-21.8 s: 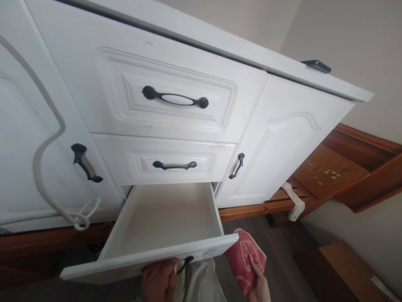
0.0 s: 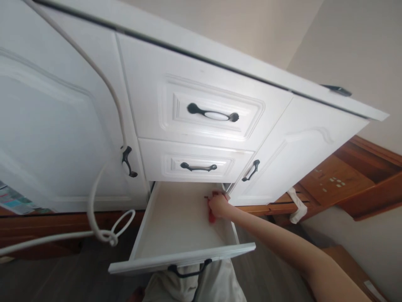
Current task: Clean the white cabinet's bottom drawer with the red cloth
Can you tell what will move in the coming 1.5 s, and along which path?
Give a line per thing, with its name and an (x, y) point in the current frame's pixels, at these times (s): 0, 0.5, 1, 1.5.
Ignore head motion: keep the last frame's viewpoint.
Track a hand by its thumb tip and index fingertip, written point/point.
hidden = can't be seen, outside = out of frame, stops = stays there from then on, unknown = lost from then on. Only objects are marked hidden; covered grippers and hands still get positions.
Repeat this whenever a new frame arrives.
red cloth: (212, 210) (230, 220) (264, 228) (264, 237)
white bottom drawer with black handle: (185, 232) (185, 232) (193, 227) (194, 217)
right hand: (213, 203)/(211, 200) (248, 221)/(244, 222) (266, 230)/(263, 224) (269, 227)/(262, 227)

